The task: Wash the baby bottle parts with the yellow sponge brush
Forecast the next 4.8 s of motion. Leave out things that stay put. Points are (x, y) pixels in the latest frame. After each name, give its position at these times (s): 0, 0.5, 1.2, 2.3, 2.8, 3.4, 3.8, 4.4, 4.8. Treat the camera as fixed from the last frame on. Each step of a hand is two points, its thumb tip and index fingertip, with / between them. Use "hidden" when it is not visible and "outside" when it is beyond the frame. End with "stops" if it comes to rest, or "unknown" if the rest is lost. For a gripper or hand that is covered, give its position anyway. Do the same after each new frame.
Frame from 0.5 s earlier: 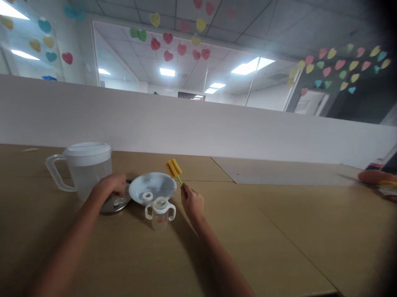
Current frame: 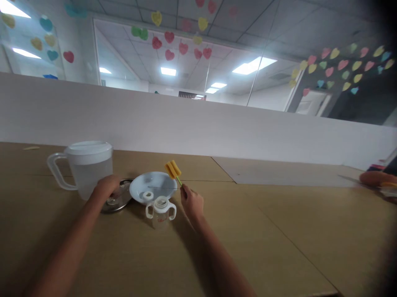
clear baby bottle with white handles: (161, 213) (161, 213) (161, 213) (161, 213) (161, 213) (161, 213) (161, 213) (160, 214) (171, 184)
white screw ring: (148, 196) (148, 196) (151, 174) (151, 163) (129, 177) (124, 191) (121, 200) stops

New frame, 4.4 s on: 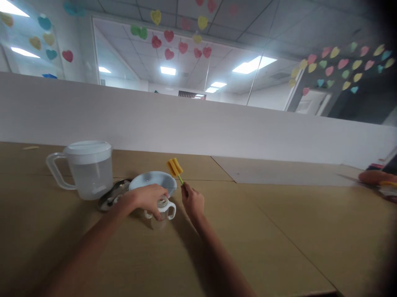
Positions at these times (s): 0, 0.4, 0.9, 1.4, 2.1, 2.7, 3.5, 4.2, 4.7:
yellow sponge brush with green handle: (178, 172) (177, 167) (180, 154) hidden hidden (148, 162) (179, 180) (179, 191) (179, 191)
clear baby bottle with white handles: (160, 214) (170, 183) (153, 163) (132, 155) (148, 164) (142, 165) (149, 165) (162, 206) (162, 211)
left hand: (159, 217)/(168, 201) (176, 190)/(176, 172) (160, 170)/(156, 158) (137, 159)/(137, 148) (151, 169)/(153, 159) (144, 170)/(145, 161) (154, 171)/(151, 154) (168, 208)/(172, 194) (165, 216)/(171, 202)
right hand: (184, 187)/(182, 185) (177, 185)/(173, 187) (183, 172)/(182, 167) (169, 167)/(164, 164) (162, 165)/(165, 166) (173, 159)/(178, 164) (189, 184)/(190, 186) (174, 183)/(176, 182) (175, 186)/(173, 185)

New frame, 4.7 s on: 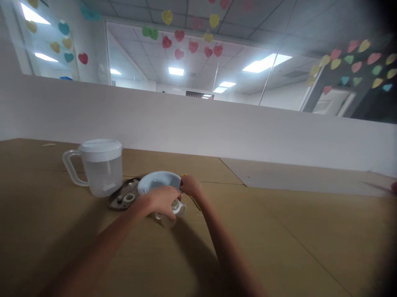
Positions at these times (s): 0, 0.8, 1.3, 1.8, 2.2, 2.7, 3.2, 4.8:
clear nipple with weighted straw: (120, 199) (120, 199) (121, 197) (137, 165) (164, 165) (170, 166) (167, 167) hidden
thin wire straw brush: hidden (184, 170) (185, 169) (186, 167) (180, 159) (176, 163) (172, 165) (175, 173)
left hand: (174, 218)/(180, 204) (130, 186)/(135, 186) (129, 189)/(131, 191) (132, 167)/(136, 167) (163, 168)/(165, 164) (170, 169)/(171, 169) (169, 170)/(170, 174) unknown
right hand: (183, 188)/(181, 186) (188, 164)/(185, 166) (188, 164)/(185, 166) (194, 152)/(192, 154) (200, 154)/(198, 151) (183, 160)/(180, 158) (173, 163)/(169, 165) (179, 168)/(177, 167)

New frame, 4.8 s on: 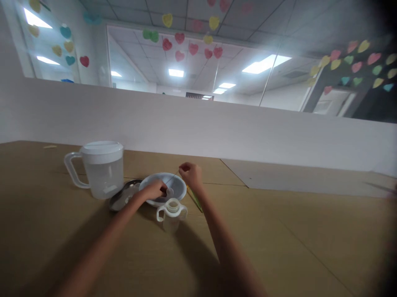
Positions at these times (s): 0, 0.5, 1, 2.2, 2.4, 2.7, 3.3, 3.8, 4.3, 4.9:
white screw ring: (132, 201) (132, 201) hidden (130, 200) (139, 192) (157, 177) (172, 169) (176, 171) (181, 171) (177, 186)
clear nipple with weighted straw: hidden (168, 168) (180, 174) hidden hidden (175, 203) stops
thin wire straw brush: (177, 175) hidden hidden (157, 194) (157, 194) (157, 194) (157, 194) (157, 194) (157, 194) hidden
right hand: (181, 170)/(178, 168) (181, 171)/(180, 170) (171, 174)/(172, 163) (166, 201)/(165, 190) (165, 200)/(166, 188) (153, 191)/(157, 171) (163, 173)/(163, 160) (173, 175)/(170, 167) (174, 174)/(175, 172) (171, 183)/(175, 188)

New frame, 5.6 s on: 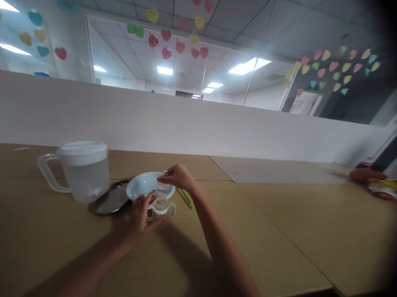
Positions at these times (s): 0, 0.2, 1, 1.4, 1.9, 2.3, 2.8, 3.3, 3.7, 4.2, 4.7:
white screw ring: (164, 184) (163, 184) (164, 186) (162, 190) (161, 203) (160, 204) (161, 206) (160, 208) (159, 209) (160, 205) (160, 205)
clear plastic bottle cap: (120, 195) (120, 195) (120, 195) (120, 195) (120, 195) (120, 195) (120, 195) (120, 195) (121, 194) (122, 193) (141, 186)
left hand: (163, 215)/(156, 191) (162, 215)/(156, 192) (162, 215)/(156, 192) (162, 215)/(156, 192) (162, 215)/(154, 192) (162, 216)/(156, 198) (163, 215)/(155, 193) (164, 214)/(156, 191) (134, 193)/(132, 179) (122, 191)/(121, 186) (138, 197)/(134, 183)
right hand: (158, 179)/(165, 183) (159, 180)/(161, 180) (160, 182)/(160, 177) (162, 186)/(160, 182) (165, 198)/(157, 198) (153, 192)/(163, 185) (155, 197)/(158, 185) (153, 201)/(157, 196) (148, 205)/(159, 186) (157, 178)/(167, 180) (140, 199)/(133, 174)

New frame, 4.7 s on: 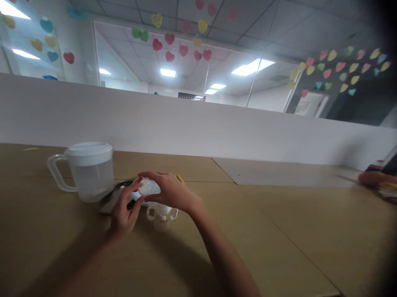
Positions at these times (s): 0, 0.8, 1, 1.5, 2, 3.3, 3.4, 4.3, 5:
clear plastic bottle cap: (145, 186) (163, 195) (163, 196) (162, 197) (162, 197) (162, 198) (162, 198) (170, 174) (162, 189)
left hand: (142, 197)/(138, 184) (161, 211)/(157, 191) (162, 210)/(161, 198) (163, 209)/(161, 201) (163, 209)/(162, 201) (164, 216)/(161, 200) stops
right hand: (143, 200)/(137, 175) (162, 204)/(157, 191) (163, 207)/(157, 191) (164, 208)/(157, 191) (163, 209)/(156, 191) (163, 210)/(158, 191) (163, 210)/(158, 190) (164, 185)/(165, 168) (161, 192)/(162, 190)

